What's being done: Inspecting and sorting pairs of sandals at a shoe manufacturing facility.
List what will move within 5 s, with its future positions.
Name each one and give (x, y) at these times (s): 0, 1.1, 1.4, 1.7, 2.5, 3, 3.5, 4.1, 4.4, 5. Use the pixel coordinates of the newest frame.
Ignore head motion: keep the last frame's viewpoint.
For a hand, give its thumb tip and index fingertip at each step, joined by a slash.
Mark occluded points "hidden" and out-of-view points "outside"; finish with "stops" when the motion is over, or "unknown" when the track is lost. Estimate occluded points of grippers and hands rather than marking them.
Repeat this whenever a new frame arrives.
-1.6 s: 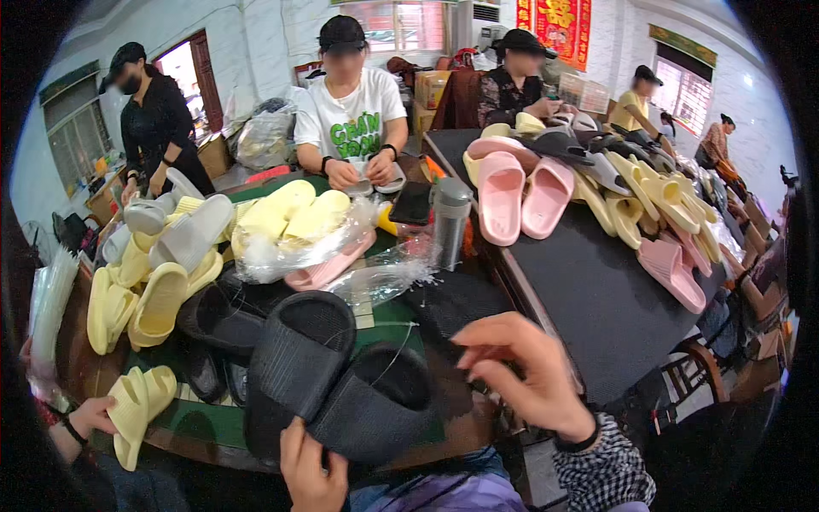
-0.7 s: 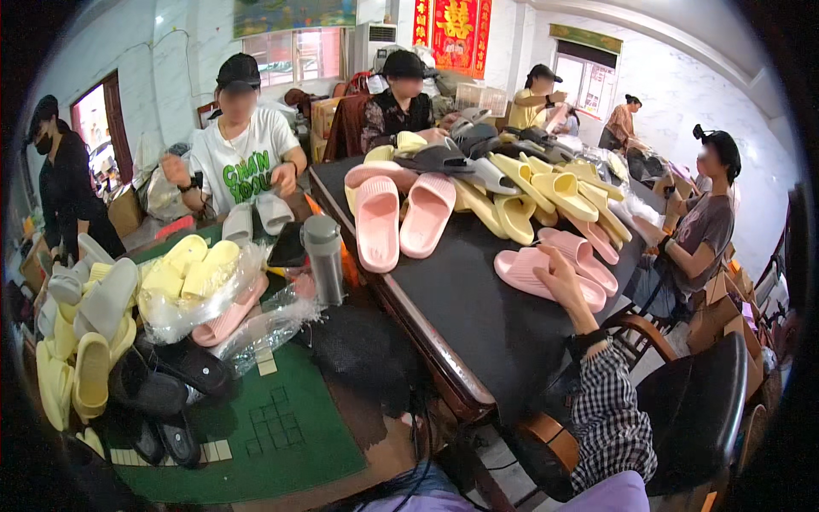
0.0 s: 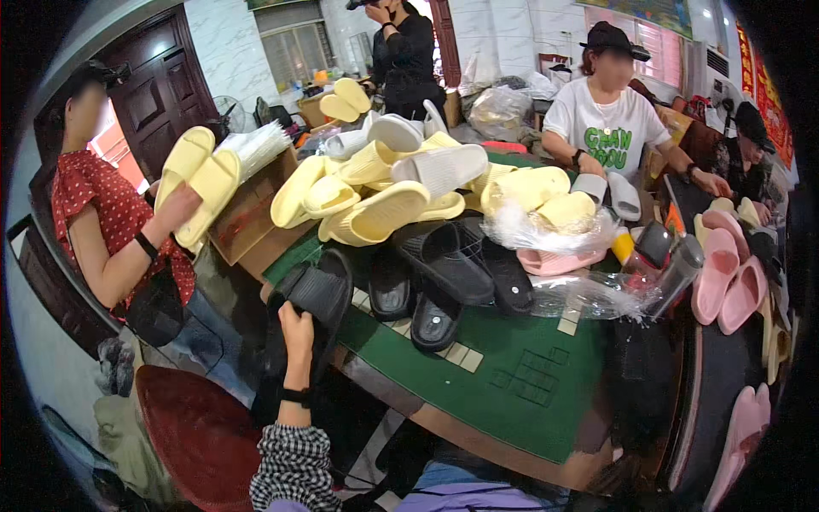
pair of pink slide sandals: hidden (708, 431) (553, 402) (539, 395) (524, 403) (534, 407) stops
left hand: (303, 312)/(293, 303) (349, 307)/(354, 295) (419, 343)/(425, 326) (482, 383)/(478, 351) (472, 389)/(482, 356) (505, 407)/(503, 370) (577, 330)/(582, 305) (555, 304)/(550, 282) (612, 394)/(634, 377) (522, 500)/(531, 483)
right hand: (678, 352)/(696, 323) (599, 403)/(618, 371) (568, 413)/(575, 381) (564, 409)/(570, 389) (577, 416)/(594, 381) (642, 341)/(637, 319) (682, 325)/(672, 321) unknown

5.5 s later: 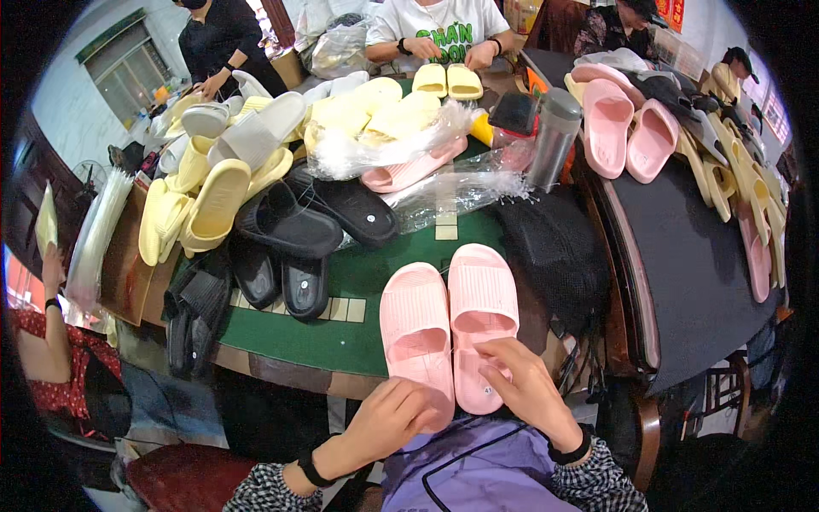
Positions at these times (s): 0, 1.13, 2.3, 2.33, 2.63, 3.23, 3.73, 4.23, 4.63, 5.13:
pair of pink slide sandals: (449, 334) (445, 331) (461, 328) stops
thin clear plastic tie: (450, 362) hidden hidden hidden (434, 244) (461, 237) (459, 240) (464, 230) (458, 241) (461, 241)
left hand: (433, 415)/(425, 398) (455, 341)/(442, 337) (471, 348)/(450, 338) (472, 341)/(450, 337) (474, 333)/(450, 346) (468, 357)/(450, 328) (454, 262)/(453, 255) (454, 240)/(452, 240) (455, 251)/(453, 250) (454, 249)/(450, 248)
right hand: (483, 370)/(483, 348) (445, 354)/(466, 323) (480, 238)/(477, 226) (480, 234)/(477, 222) (440, 236)/(438, 231) (472, 229)/(473, 233) (474, 238)/(471, 239) (484, 229)/(479, 222) (472, 238)/(468, 237) (471, 242)/(466, 236)

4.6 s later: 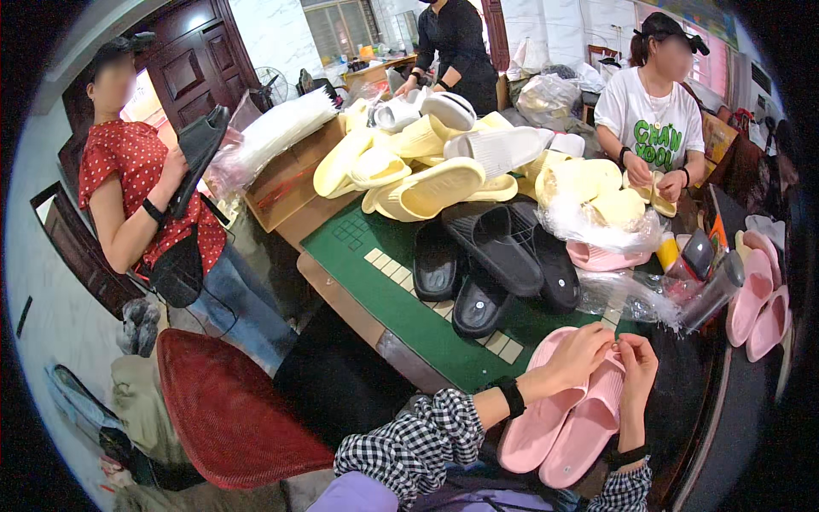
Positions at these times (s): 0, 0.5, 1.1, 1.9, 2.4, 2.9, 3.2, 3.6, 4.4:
pair of pink slide sandals: (566, 406) (567, 407) (568, 407) (568, 406) (568, 405) (572, 404) (595, 404) (584, 402) (585, 403)
left hand: (610, 347)/(608, 345) (611, 345)/(608, 343) (602, 345)/(601, 342) (599, 347)/(597, 344) (598, 348)/(598, 345) (590, 336)/(594, 328) (563, 433)/(585, 410) (534, 449)/(556, 420) (557, 450)/(580, 418)
right hand: (624, 343)/(622, 340) (623, 346)/(622, 338) (630, 342)/(631, 340) (621, 344)/(622, 342) (630, 342)/(630, 339) (639, 339)/(640, 328) (669, 339)/(660, 335) unknown

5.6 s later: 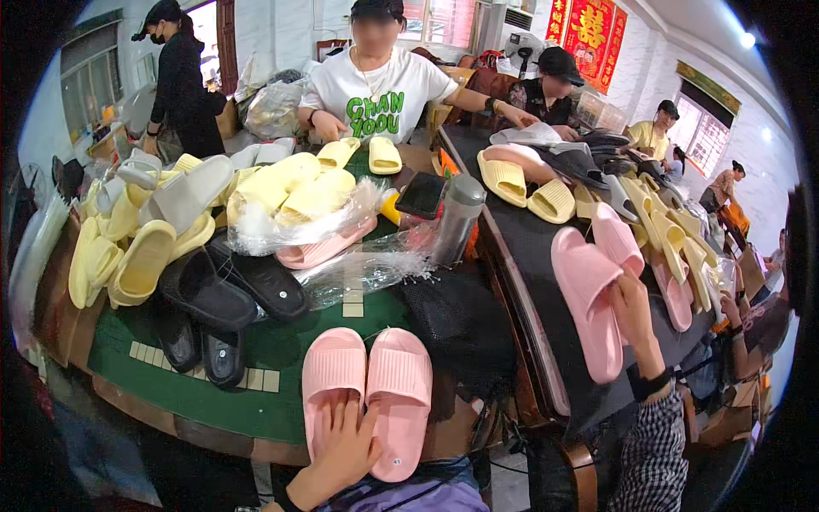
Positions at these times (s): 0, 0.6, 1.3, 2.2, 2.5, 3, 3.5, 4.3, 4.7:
pair of pink slide sandals: (367, 397) (322, 430) (283, 420) (122, 364) (90, 372) stops
pair of pink slide sandals: (598, 288) (566, 343) (566, 342) (572, 335) (489, 365) (334, 398) (336, 396) (357, 401) (359, 400)
left hand: (379, 442)/(376, 402) (370, 441)/(368, 406) (360, 438)/(349, 413) (127, 372)/(124, 372) (186, 379)/(185, 368) (288, 415)/(269, 381) (267, 400)/(253, 367) (312, 413)/(289, 372) (319, 415)/(294, 379)
right hand: (620, 285)/(618, 282) (581, 337)/(579, 334) (587, 336)/(593, 321) (605, 346)/(604, 333) (510, 397)/(509, 372) (368, 423)/(351, 402) (419, 378)/(406, 338) (419, 388)/(408, 346) (427, 394)/(416, 350)

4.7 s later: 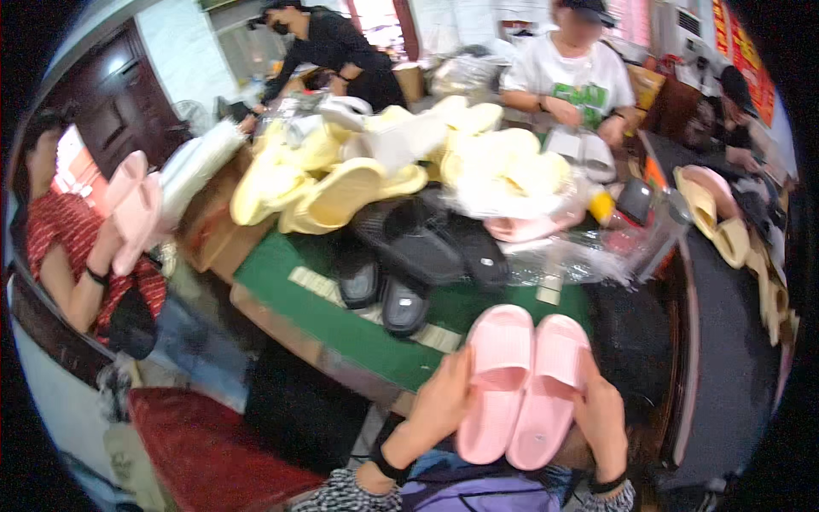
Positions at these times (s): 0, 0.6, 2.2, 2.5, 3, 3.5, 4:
left hand: (476, 387)/(469, 346) (482, 381)/(476, 344) (474, 385)/(483, 359) (461, 386)/(472, 357) stops
right hand: (579, 398)/(588, 352) (644, 339)/(623, 329) (674, 333)/(674, 329) (670, 370)/(666, 376) outside (735, 190)/(712, 146) (583, 269)/(569, 275)

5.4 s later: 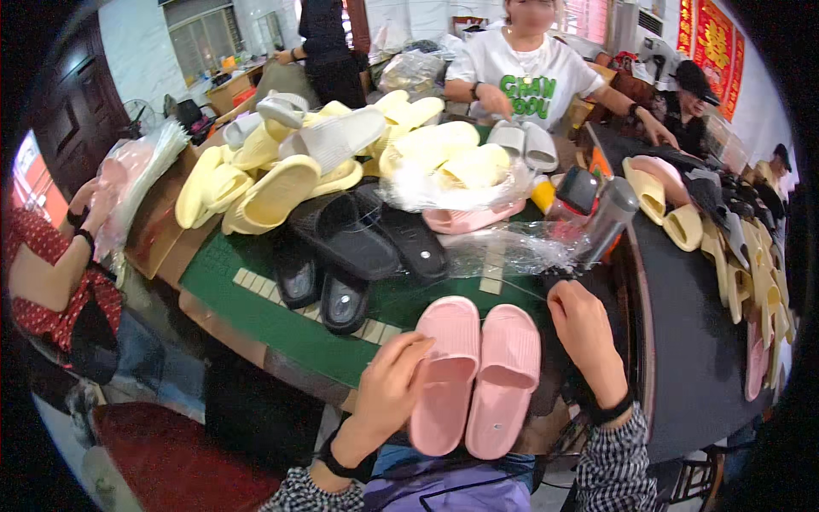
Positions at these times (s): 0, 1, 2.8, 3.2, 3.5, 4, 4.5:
thin clear plastic tie: (525, 289) (502, 431) (490, 312) (468, 304) stops
left hand: (424, 365)/(431, 338) (448, 467)/(455, 449) (482, 388)/(460, 365) stops
right hand: (554, 302)/(555, 301) (548, 421)/(545, 410) (528, 326)/(526, 318) (484, 307)/(492, 305) (483, 305)/(489, 303) (485, 302)/(484, 300) (479, 300)/(483, 297)

